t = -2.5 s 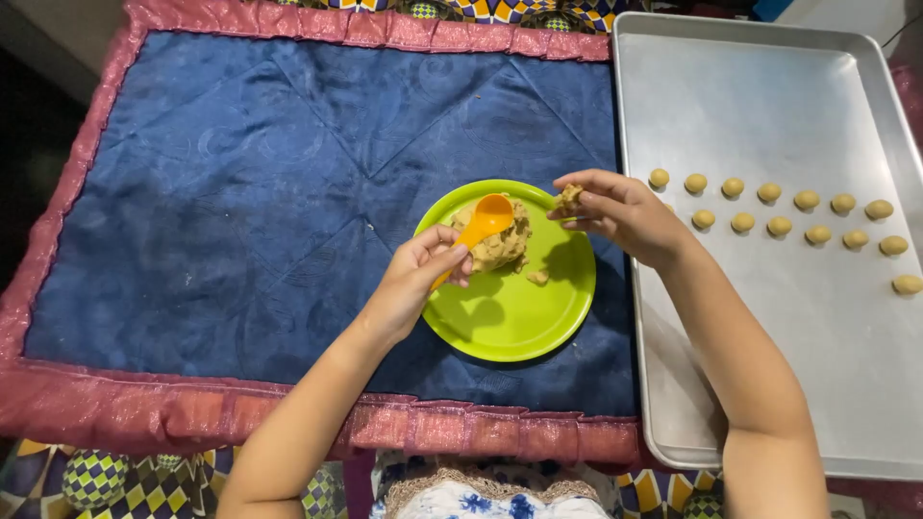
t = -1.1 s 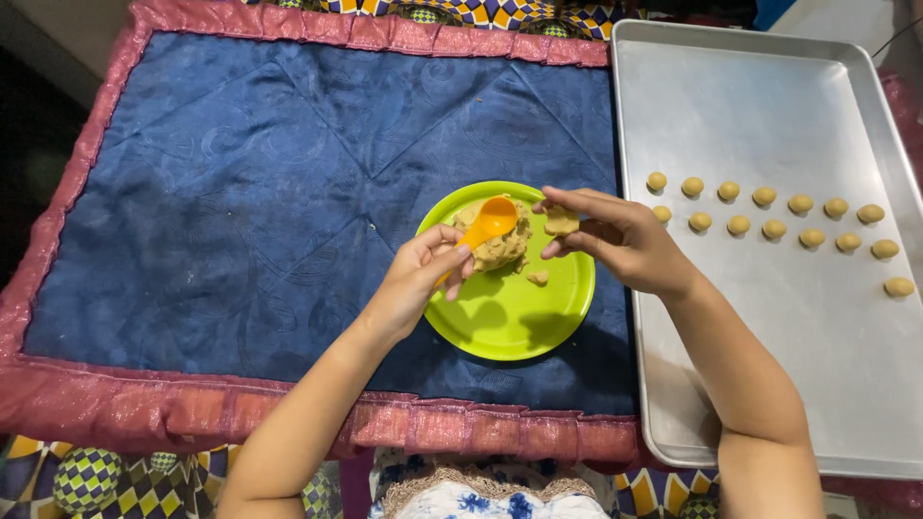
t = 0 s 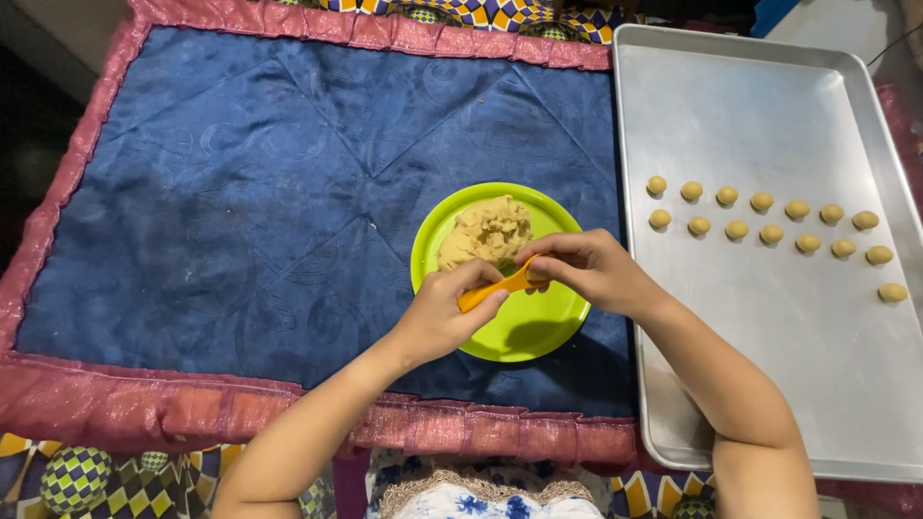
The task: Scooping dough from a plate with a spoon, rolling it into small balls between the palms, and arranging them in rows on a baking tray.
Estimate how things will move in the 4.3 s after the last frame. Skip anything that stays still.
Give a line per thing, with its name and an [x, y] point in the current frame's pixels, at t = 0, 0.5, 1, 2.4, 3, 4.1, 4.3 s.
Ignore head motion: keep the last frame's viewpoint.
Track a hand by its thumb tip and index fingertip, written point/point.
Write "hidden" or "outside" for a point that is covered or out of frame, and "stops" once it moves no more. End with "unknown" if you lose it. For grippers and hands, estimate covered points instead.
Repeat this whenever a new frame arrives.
orange measuring spoon: [502, 287] [506, 272] [493, 263] [500, 279] [499, 274] [510, 296] [512, 318]
small dough ball: [537, 274] [537, 258] [524, 243] [542, 260] [533, 255] [586, 216] [603, 220]
left hand: [498, 293]/[500, 285] [495, 286]/[496, 276] [484, 275]/[487, 267] [497, 290]/[499, 281] [494, 284]/[497, 277] [498, 302]/[496, 294] [502, 320]/[506, 305]
right hand: [539, 263]/[519, 255] [551, 272]/[514, 224] [624, 230]/[554, 210] [524, 270]/[514, 247] [526, 273]/[512, 231] [583, 229]/[574, 208] [602, 221]/[586, 217]

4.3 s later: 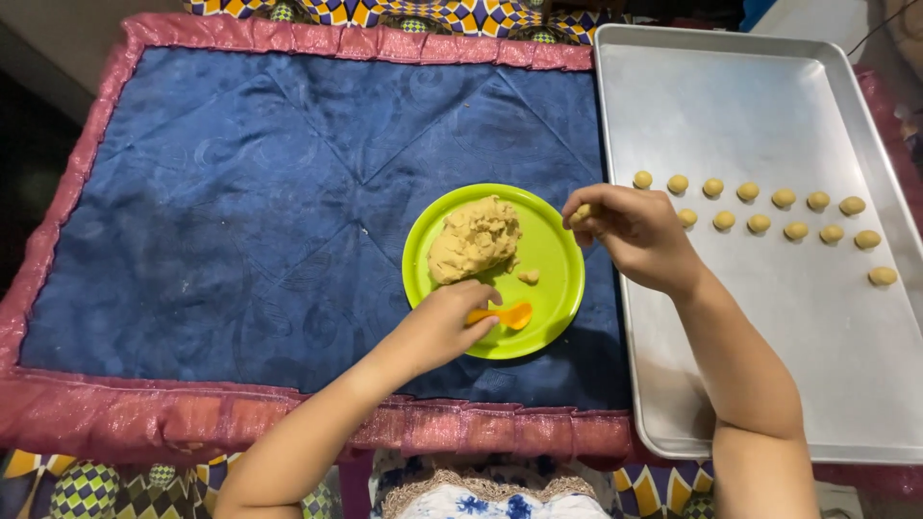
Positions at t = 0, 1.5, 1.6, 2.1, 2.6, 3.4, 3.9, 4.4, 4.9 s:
orange measuring spoon: [499, 314] hidden [472, 298] stops
left hand: [491, 317]/[495, 303] [557, 191]/[605, 148] [572, 207]/[623, 177] [543, 310]/[575, 179] [569, 239]/[632, 209] [564, 192]/[612, 180] [582, 255]/[627, 194] [596, 214]/[655, 207] [547, 236]/[615, 175]
right hand: [581, 216]/[565, 212] [520, 331]/[505, 224] [534, 306]/[524, 211] [534, 364]/[488, 252] [549, 302]/[525, 201] [539, 289]/[528, 191] [545, 324]/[517, 209] [553, 305]/[536, 200] [533, 330]/[509, 213]

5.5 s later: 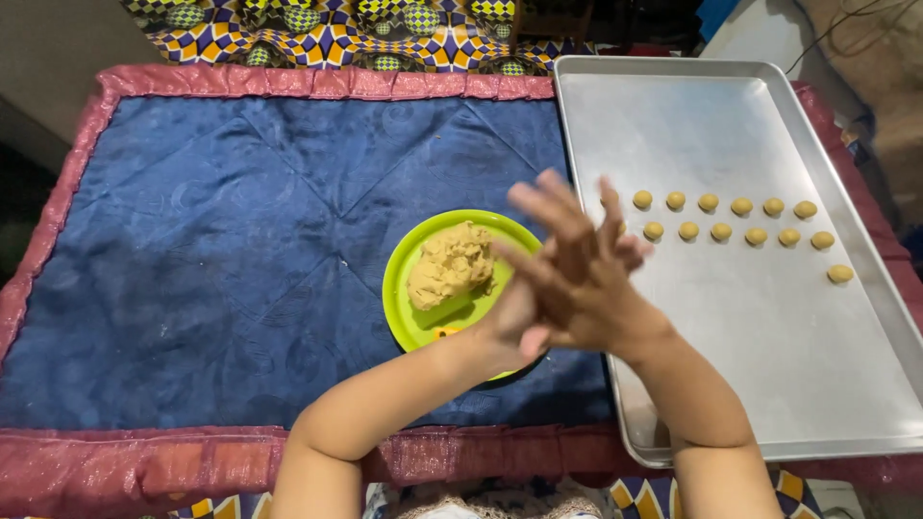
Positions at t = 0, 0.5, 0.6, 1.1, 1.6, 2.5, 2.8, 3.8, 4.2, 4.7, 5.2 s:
left hand: [527, 315]/[611, 232] [516, 212]/[539, 200] [525, 212]/[584, 193] [516, 279]/[586, 251] [545, 237]/[590, 212] [516, 320]/[618, 239] [532, 228]/[592, 204] [534, 205]/[579, 204] [542, 216]/[575, 172] [568, 260]/[593, 220] [582, 269]/[594, 208]
right hand: [513, 360]/[475, 256] [503, 378]/[453, 273] [507, 410]/[444, 308] [512, 364]/[478, 252] [503, 346]/[474, 253] [513, 386]/[461, 290] [509, 399]/[448, 300] [521, 258]/[522, 209] [534, 254]/[534, 221] [550, 253]/[566, 227] [549, 245]/[566, 242]

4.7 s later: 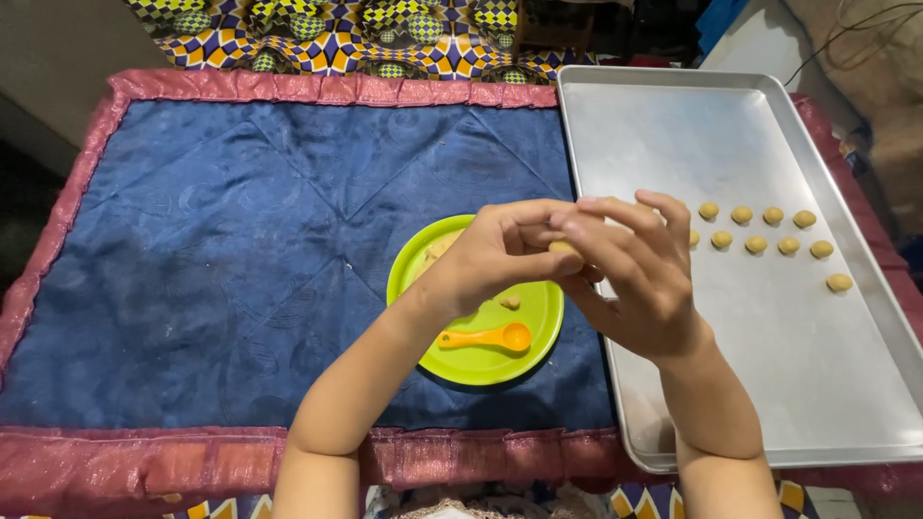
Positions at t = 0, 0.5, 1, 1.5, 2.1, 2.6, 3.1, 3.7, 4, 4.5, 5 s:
left hand: [568, 264]/[592, 225] [581, 273]/[593, 214] [577, 264]/[592, 208] [578, 267]/[599, 217] [576, 258]/[595, 211] [578, 256]/[599, 213] [575, 251]/[602, 211] [567, 238]/[604, 210] [571, 248]/[601, 207] [564, 234]/[601, 210] [562, 234]/[598, 215]
right hand: [550, 257]/[566, 232] [550, 249]/[566, 245] [548, 249]/[583, 232] [545, 257]/[587, 242] [548, 254]/[572, 248] [552, 246]/[574, 241] [555, 245]/[571, 242] [555, 249]/[588, 237] [557, 250]/[585, 242] stops

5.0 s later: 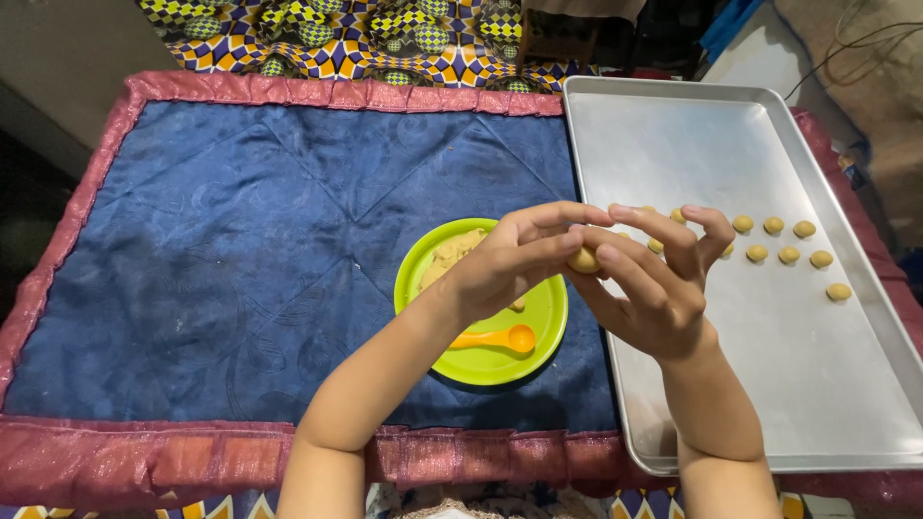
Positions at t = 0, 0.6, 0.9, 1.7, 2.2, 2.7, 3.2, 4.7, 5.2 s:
small dough ball: [584, 259] [584, 258] [584, 255] [791, 202] [837, 268] [813, 267] [807, 279] stops
left hand: [571, 234]/[606, 216] [578, 244]/[610, 214] [573, 236]/[614, 208] [620, 256]/[643, 216] [614, 254]/[637, 226] [599, 253]/[619, 233] [600, 250]/[622, 232] [597, 237]/[619, 211] [533, 194]/[539, 165]
right hand: [563, 251]/[593, 245] [562, 249]/[599, 238] [564, 247]/[596, 234] [781, 226]/[792, 193] [836, 271]/[843, 259] [812, 273]/[818, 258] [874, 267]/[882, 254] [830, 259]/[851, 239] [837, 265]/[831, 227]

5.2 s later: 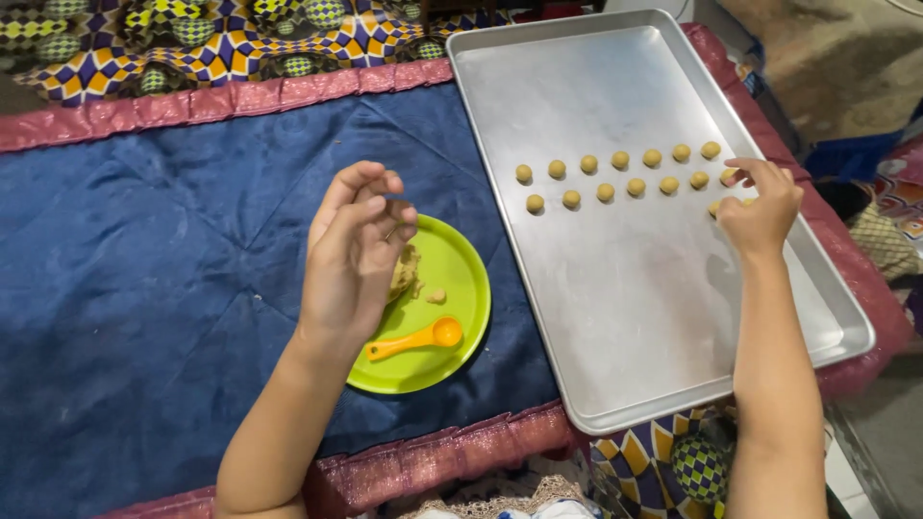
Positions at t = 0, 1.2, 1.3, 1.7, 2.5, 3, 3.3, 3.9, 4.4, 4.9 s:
orange measuring spoon: [417, 339] [428, 335] [430, 331] [440, 339] [417, 323] [417, 321] [415, 324] [376, 300] [371, 298] [370, 296]
left hand: [377, 206]/[378, 170] [413, 358]/[413, 335] [411, 349]/[407, 333] [418, 352]/[409, 349] [401, 332]/[407, 324] [399, 331]/[405, 322] [395, 333]/[403, 324] [362, 311]/[373, 304] stops
right hand: [738, 203]/[727, 166] [542, 234]/[524, 219] [485, 260]/[467, 239] [388, 258]/[360, 220] [376, 255]/[360, 239] [382, 244]/[369, 238] [395, 232]/[367, 224] [432, 259]/[392, 225] [426, 258]/[405, 230] [428, 272]/[391, 216]

